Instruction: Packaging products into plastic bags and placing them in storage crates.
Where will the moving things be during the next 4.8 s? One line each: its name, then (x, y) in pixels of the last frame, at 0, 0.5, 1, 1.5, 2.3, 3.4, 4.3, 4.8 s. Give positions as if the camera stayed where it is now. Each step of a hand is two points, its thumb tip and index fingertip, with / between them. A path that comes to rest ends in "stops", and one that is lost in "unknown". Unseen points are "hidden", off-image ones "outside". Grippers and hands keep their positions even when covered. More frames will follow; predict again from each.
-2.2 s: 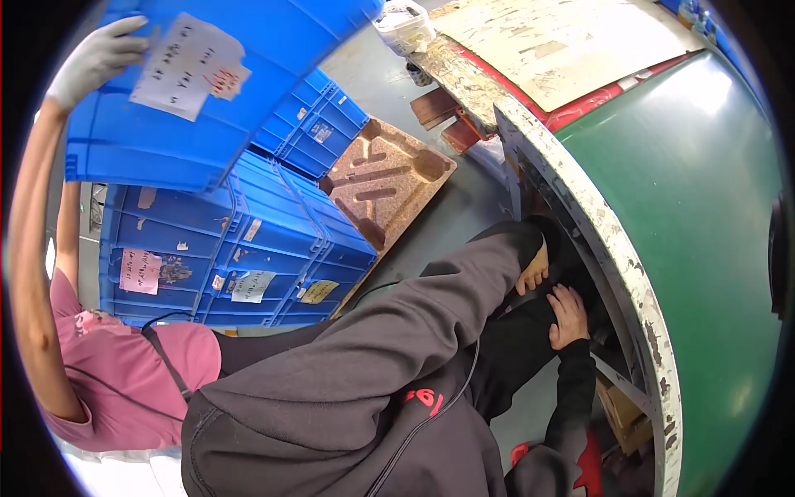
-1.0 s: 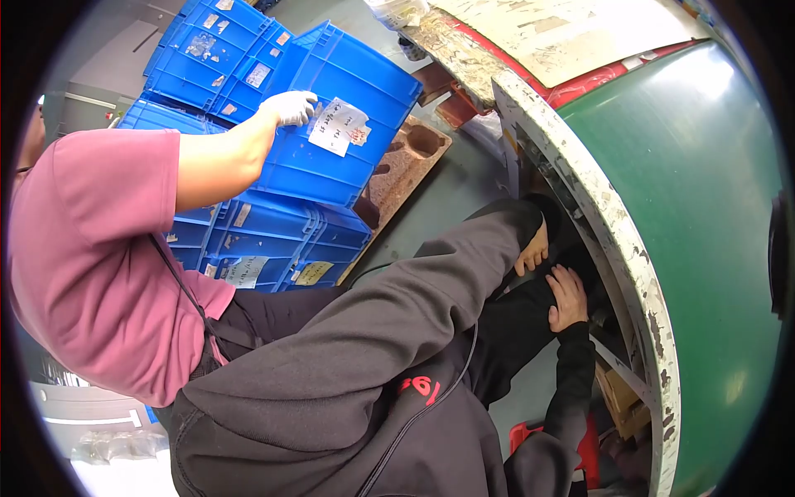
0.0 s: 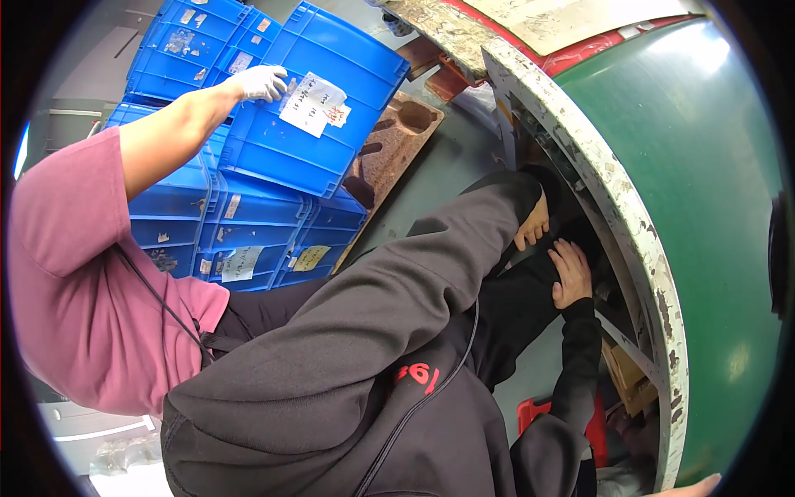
open blue plastic crate with white label: (313, 102) (313, 102) (313, 102) (312, 43) (309, 52) (319, 65) (335, 121) (334, 117)
left hand: (510, 243)/(515, 242) (405, 98)/(400, 100) (399, 69)/(380, 41) (282, 93)/(263, 76) (282, 98)/(268, 80) (313, 111)/(298, 94) (373, 153)/(365, 157) (373, 138)/(352, 123)
right hand: (551, 281)/(555, 251) (549, 282)/(551, 254) (430, 120)/(428, 123) (430, 84)/(421, 92) (439, 80)/(434, 93) (432, 68)/(426, 69) (388, 110)/(402, 111) (418, 116)/(420, 122)

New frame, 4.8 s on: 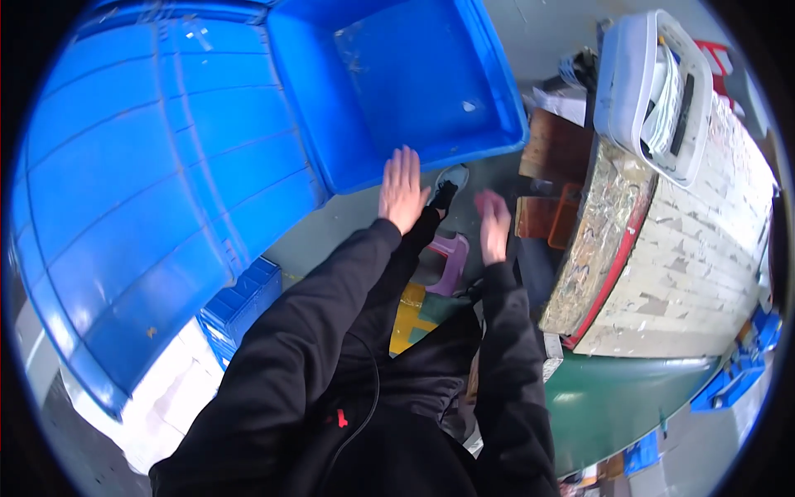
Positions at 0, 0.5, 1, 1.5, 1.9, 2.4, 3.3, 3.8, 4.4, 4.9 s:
open blue plastic crate with white label: (397, 87) (392, 64) stops
left hand: (429, 184)/(417, 152) (452, 293)/(446, 256) (493, 291)/(513, 258) (439, 319)/(468, 309) (451, 323)/(469, 314) (448, 319)/(478, 319) (455, 319)/(472, 321) (469, 327)/(483, 327) (477, 316)/(488, 320) (479, 316)/(491, 320)
right hand: (487, 198)/(483, 191) (457, 322)/(470, 318) (486, 300)/(491, 300) (475, 341)/(492, 347) (477, 342)/(496, 348) (471, 352)/(491, 348) (477, 360)/(490, 339) (483, 364)/(494, 342) (490, 361)/(504, 341) (494, 356)/(506, 342)

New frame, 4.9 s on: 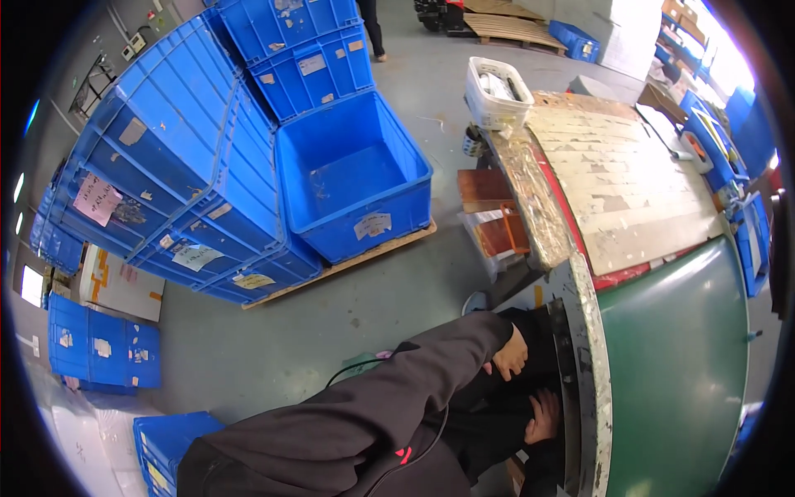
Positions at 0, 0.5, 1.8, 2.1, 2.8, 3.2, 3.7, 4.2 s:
left hand: (487, 373)/(503, 372) (489, 373)/(507, 373) (486, 371)/(504, 372) (484, 368)/(500, 369) (466, 350)/(490, 359) (465, 351)/(488, 357) (465, 351)/(487, 358) (472, 358)/(492, 361)
right hand: (528, 417)/(533, 396) (531, 415)/(536, 393) (527, 415)/(532, 392) (523, 415)/(528, 392) (511, 414)/(519, 393) (508, 415)/(516, 396) (509, 419)/(516, 398) (522, 420)/(522, 400)

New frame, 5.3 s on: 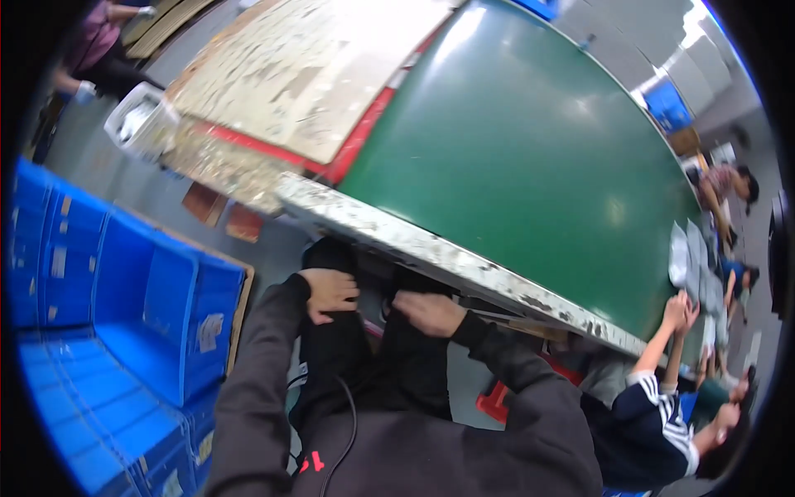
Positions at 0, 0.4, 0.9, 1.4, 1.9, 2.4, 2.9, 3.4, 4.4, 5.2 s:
product in gray plastic bag: (677, 255) (677, 255) (678, 261) (671, 244) (448, 238) (345, 222) (364, 220) (364, 258) (234, 310) (221, 318)
left hand: (326, 321)/(352, 306) (337, 326)/(355, 305) (337, 330)/(344, 308) (357, 321)/(365, 298) (375, 292)/(402, 279) (262, 271)/(286, 247) (259, 270)/(282, 257) (279, 307)/(304, 296) (182, 339)/(193, 339) (215, 342)/(207, 334)
right hand: (420, 318)/(408, 301) (676, 260)/(672, 277) (684, 283)/(678, 295) (662, 264)/(660, 271) (471, 358)/(470, 358) (335, 381)/(351, 387) (294, 386)/(308, 388) (346, 393)/(352, 389) (393, 350)/(407, 358) (394, 354)/(408, 365)

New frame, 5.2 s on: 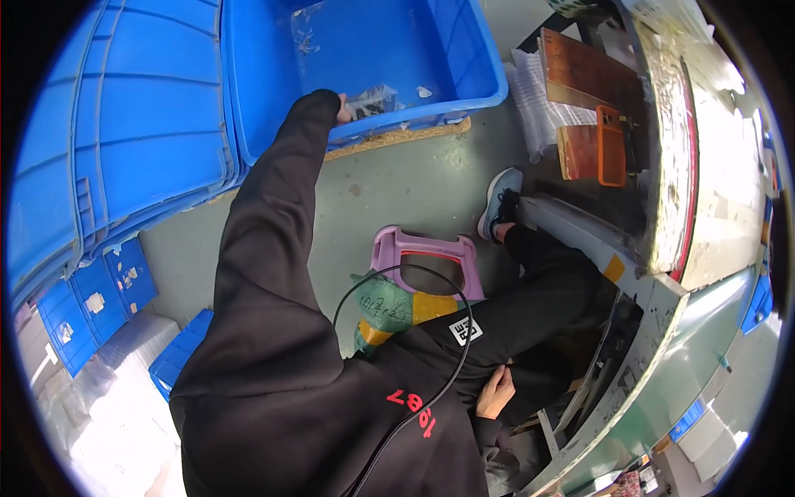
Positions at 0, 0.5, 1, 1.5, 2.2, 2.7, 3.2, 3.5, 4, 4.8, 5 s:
left hand: (344, 120)/(340, 101) (338, 100)/(336, 86) (495, 221)/(505, 209) (515, 338)/(562, 309) (495, 321)/(502, 336) (502, 315)/(511, 333) (504, 316)/(525, 330) (528, 302)/(553, 299) (531, 287)/(555, 300) (542, 296)/(560, 311) (528, 277)/(550, 290)
right hand: (503, 365)/(496, 377) (499, 360)/(492, 371) (561, 402)/(553, 404) (574, 430)/(578, 439) (506, 379)/(528, 357) (512, 372)/(532, 349) (513, 382)/(532, 358) (513, 382)/(532, 358) (513, 384)/(530, 355) (517, 377)/(533, 353) (512, 371)/(532, 347)

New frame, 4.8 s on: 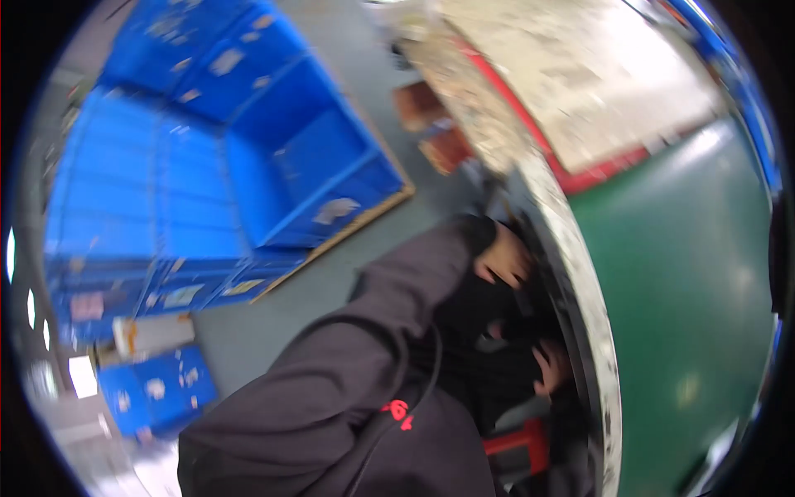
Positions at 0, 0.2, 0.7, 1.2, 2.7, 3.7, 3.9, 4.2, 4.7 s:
left hand: (484, 278)/(512, 284) (463, 268)/(499, 273) (467, 272)/(502, 269) (472, 274)/(503, 274) (485, 282)/(506, 276) (465, 267)/(502, 267) stops

